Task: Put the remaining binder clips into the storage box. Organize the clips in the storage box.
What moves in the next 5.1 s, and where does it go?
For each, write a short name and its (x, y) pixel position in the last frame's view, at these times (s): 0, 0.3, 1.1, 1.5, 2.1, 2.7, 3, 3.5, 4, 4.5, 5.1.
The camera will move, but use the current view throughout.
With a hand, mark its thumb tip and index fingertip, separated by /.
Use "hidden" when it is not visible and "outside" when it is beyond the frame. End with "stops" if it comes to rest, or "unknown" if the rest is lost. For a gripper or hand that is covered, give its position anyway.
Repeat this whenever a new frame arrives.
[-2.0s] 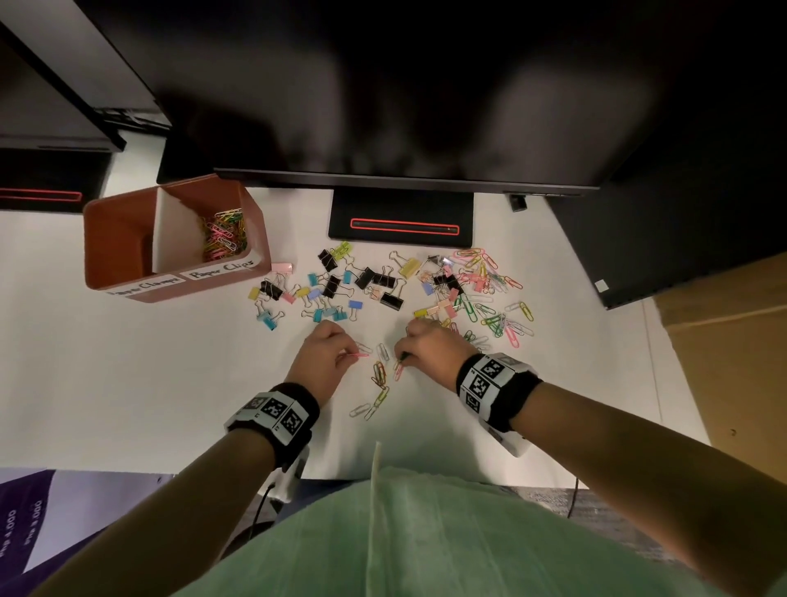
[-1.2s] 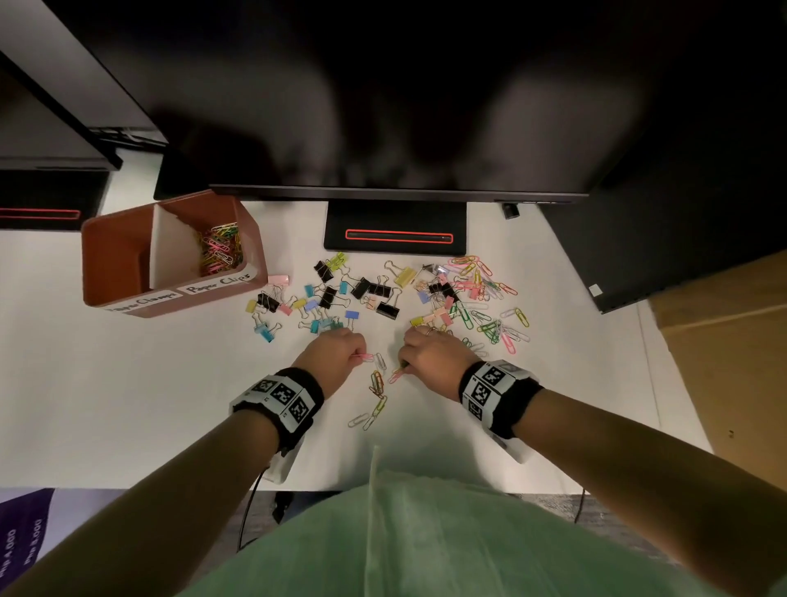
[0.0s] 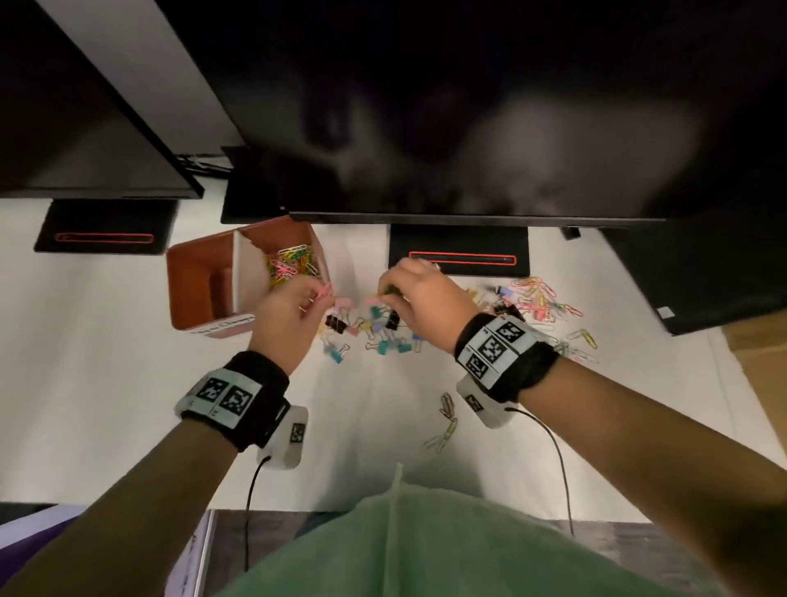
bunch of pink paper clips: (322, 293) (267, 266) hidden hidden hidden hidden hidden hidden hidden hidden hidden
small bunch of colored paper clips: (386, 293) (282, 254) hidden hidden hidden hidden hidden hidden hidden hidden hidden
bunch of yellow and gold paper clips: (448, 416) (448, 416) (448, 416) (457, 407) (463, 397) (469, 389) (471, 380) (473, 369) (314, 298) (275, 273) hidden
bunch of mixed paper clips: hidden hidden hidden hidden (511, 368) (504, 368) (504, 356) (514, 349) (364, 289) (300, 267) hidden
left hand: (331, 298)/(327, 298) (279, 281)/(267, 263) (450, 436)/(461, 390) (459, 419)/(468, 399) (444, 431)/(438, 408) (484, 419)/(476, 372) (468, 384)/(472, 375) (469, 374)/(473, 372) (317, 296)/(320, 284) (289, 297)/(278, 245) (452, 387)/(444, 365)
right hand: (383, 299)/(382, 295) (282, 269)/(285, 242) (538, 396)/(532, 365) (531, 378)/(525, 364) (574, 366)/(564, 352) (500, 391)/(498, 347) (514, 365)/(500, 352) (526, 352)/(509, 346) (361, 295)/(348, 290) (310, 278)/(301, 263) (540, 353)/(541, 325)

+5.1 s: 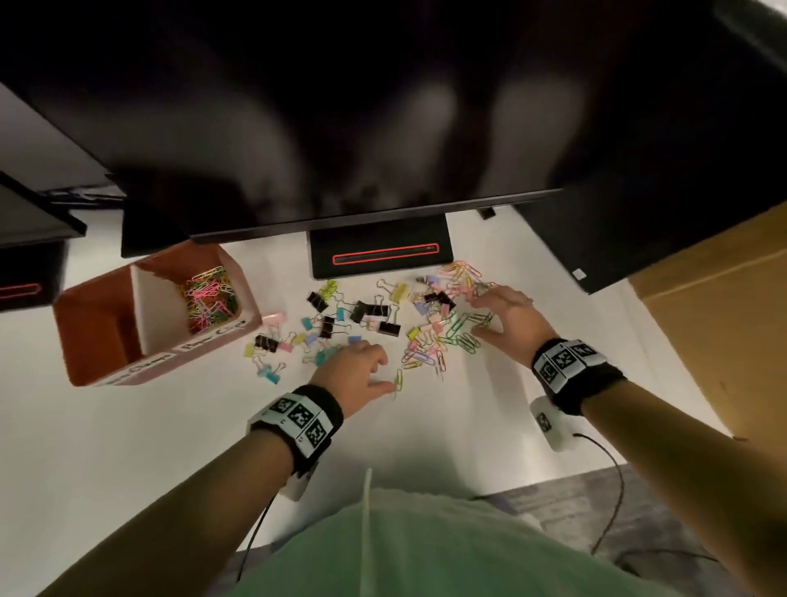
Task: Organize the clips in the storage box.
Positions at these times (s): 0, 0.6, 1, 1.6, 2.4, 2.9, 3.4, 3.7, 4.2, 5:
bunch of pastel paper clips: (419, 356) (419, 356) (419, 356) (418, 365) (421, 369) (424, 366) (428, 364) (421, 361) (380, 349) (171, 295)
bunch of green paper clips: (462, 332) (450, 339) (458, 341) (455, 351) (444, 350) (455, 354) (444, 357) (436, 356) (423, 347) (185, 290)
left hand: (395, 384)/(385, 364) (433, 342)/(428, 318) (402, 329)/(407, 314) (424, 381)/(415, 346) (411, 396)/(424, 360) (414, 375)/(420, 356) (425, 366)/(421, 360) (414, 366)/(409, 361) (368, 348)/(372, 346) (165, 311)/(162, 278)
right hand: (474, 334)/(472, 307) (457, 343)/(443, 318) (472, 335)/(461, 307) (455, 363)/(441, 337) (447, 361)/(435, 337) (475, 372)/(444, 335) (449, 358)/(436, 349) (445, 348)/(439, 348) (431, 343)/(429, 340) (181, 310)/(183, 281)

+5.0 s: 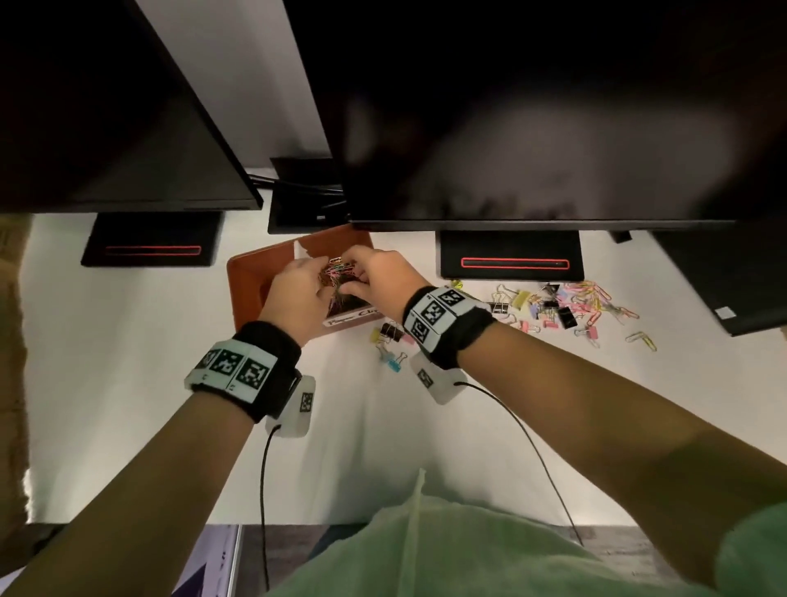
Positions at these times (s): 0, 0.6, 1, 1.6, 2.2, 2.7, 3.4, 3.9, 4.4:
bunch of pink and mixed paper clips: hidden hidden hidden hidden hidden hidden (586, 337) (583, 347) (573, 346)
bunch of yellow and mixed paper clips: hidden hidden hidden (610, 330) (613, 331) (607, 332) (621, 337) (608, 342) (596, 340)
left hand: (328, 285)/(327, 256) (547, 324)/(558, 297) (576, 328)/(593, 305) (575, 325)/(587, 310) (589, 344)/(602, 322) (564, 306)/(583, 303) (578, 408)/(564, 352) (597, 387)/(580, 319) (572, 350)/(570, 343)
right hand: (343, 287)/(344, 261) (620, 320)/(604, 304) (597, 304)/(573, 291) (628, 334)/(619, 310) (627, 348)/(619, 323) (614, 335)/(604, 332) (646, 362)/(650, 309) (615, 375)/(604, 319) (613, 345)/(601, 329)

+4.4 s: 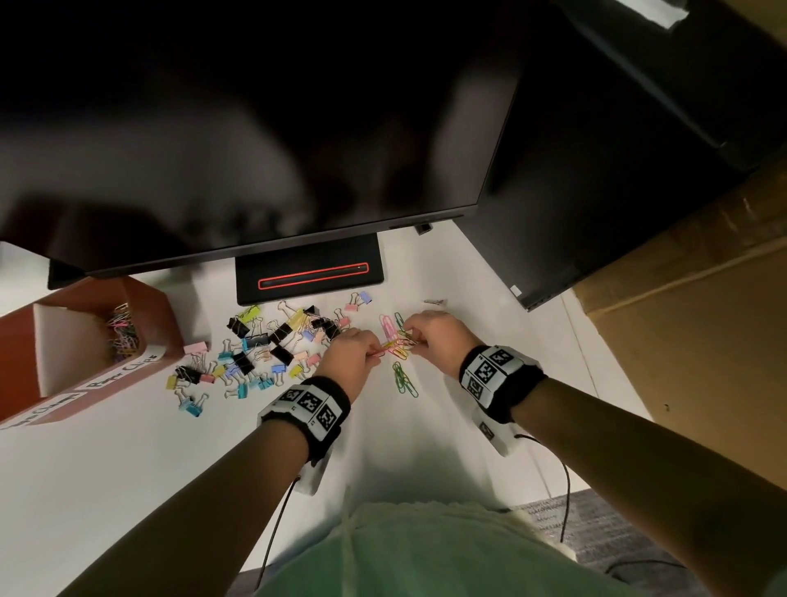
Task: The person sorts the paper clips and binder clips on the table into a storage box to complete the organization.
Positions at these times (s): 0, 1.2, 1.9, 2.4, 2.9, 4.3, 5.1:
bunch of pink and mixed paper clips: (379, 352) (144, 333) hidden hidden hidden hidden hidden
bunch of yellow and mixed paper clips: (405, 340) (219, 320) hidden hidden hidden hidden hidden
few mixed paper clips: hidden hidden hidden (357, 366) (357, 369) (385, 338) (391, 343)
few green paper clips: (403, 379) (403, 379) (403, 379) (397, 374) (404, 378) (417, 334) (431, 346)
left hand: (376, 356)/(377, 349) (152, 336)/(151, 343) (104, 335)/(115, 320) (340, 385)/(329, 373) (346, 367)/(345, 368) (377, 338)/(388, 322) (383, 350)/(390, 335)
right hand: (413, 344)/(406, 328) (210, 323)/(204, 319) (125, 339)/(132, 340) (382, 390)/(408, 367) (408, 378)/(406, 376) (421, 339)/(409, 328) (429, 350)/(424, 347)

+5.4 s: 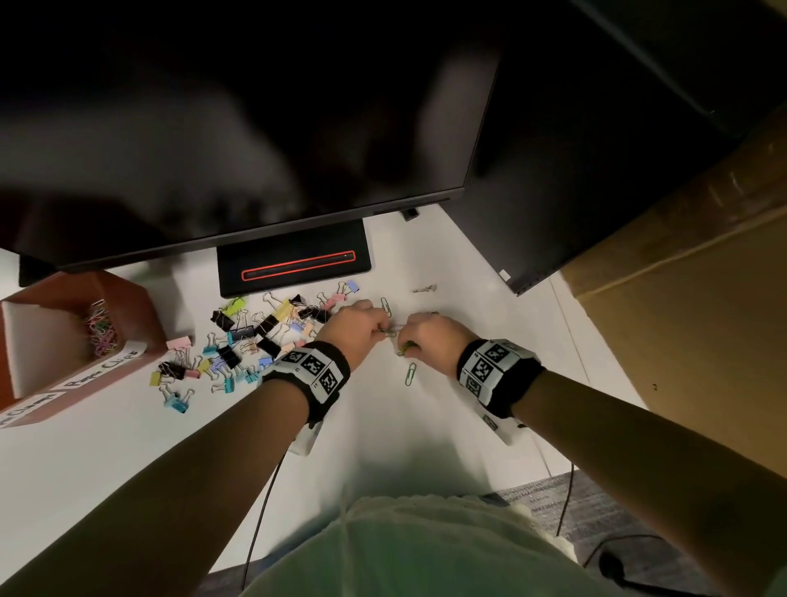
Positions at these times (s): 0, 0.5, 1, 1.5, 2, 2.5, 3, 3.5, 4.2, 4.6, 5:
few mixed paper clips: (390, 330) (375, 342) (391, 338) (384, 310) (388, 303) (394, 344) (317, 380) (12, 333) hidden hidden hidden
few green paper clips: (403, 348) (420, 353) (413, 369) (419, 363) (420, 357) (417, 358) (375, 357) outside hidden hidden hidden
black binder clip: (172, 369) (172, 369) (172, 369) (172, 369) (172, 369) (172, 369) (172, 369) (172, 369) (172, 369) (189, 368) (212, 385)
yellow binder clip: (155, 378) (155, 378) (155, 378) (155, 378) (155, 378) (155, 378) (155, 378) (155, 378) (151, 396) (149, 406) (147, 417)
left hand: (382, 334)/(384, 329) (368, 343)/(369, 340) (384, 335)/(384, 333) (376, 313)/(386, 293) (380, 302)/(375, 300) (378, 342)/(380, 335) (322, 379)/(322, 374) (23, 343)/(17, 338) (150, 438)/(151, 410) (163, 425)/(161, 420) (146, 426)/(143, 426)
right hand: (406, 351)/(401, 349) (425, 358)/(417, 356) (412, 369)/(408, 369) (420, 368)/(417, 366) (420, 362)/(419, 360) (419, 360)/(416, 359) (387, 353)/(387, 350) (47, 329)/(52, 319) (157, 362)/(162, 348) (168, 382)/(169, 370) (189, 406)/(188, 398)

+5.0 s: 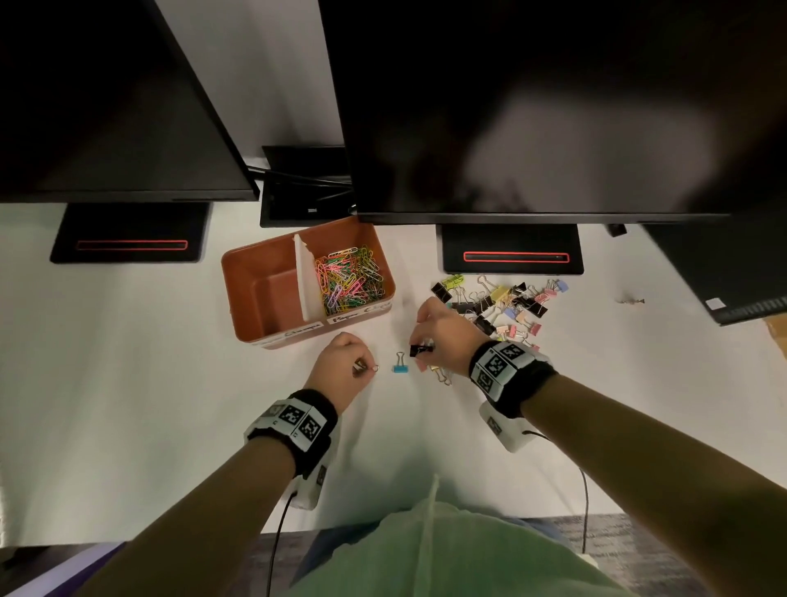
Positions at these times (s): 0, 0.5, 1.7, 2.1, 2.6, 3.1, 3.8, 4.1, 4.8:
black binder clip: (421, 350) (399, 343) (273, 326) stops
yellow binder clip: (363, 366) (356, 369) (358, 372) (367, 370) (395, 371) (393, 379) hidden hidden hidden
pink binder clip: hidden hidden (422, 367) (418, 376) (418, 376) (418, 376) (422, 372) (424, 373) (434, 411)
bunch of blue and yellow binder clips: hidden hidden (443, 368) (438, 363) (446, 373) (445, 374) (444, 374) (446, 367) (457, 376)
left hand: (368, 373)/(372, 372) (344, 378)/(346, 377) (357, 378)/(358, 370) (366, 378)/(372, 369) (401, 378)/(400, 367) (402, 378)/(408, 354) (421, 380)/(425, 362) (423, 378)/(422, 371) (415, 384)/(419, 368)
right hand: (419, 362)/(415, 355) (393, 352)/(388, 339) (439, 376)/(427, 360) (440, 366)/(433, 361) (456, 380)/(444, 370) (458, 379)/(447, 372) (450, 380)/(425, 363) (445, 372)/(440, 362) (456, 380)/(445, 371)

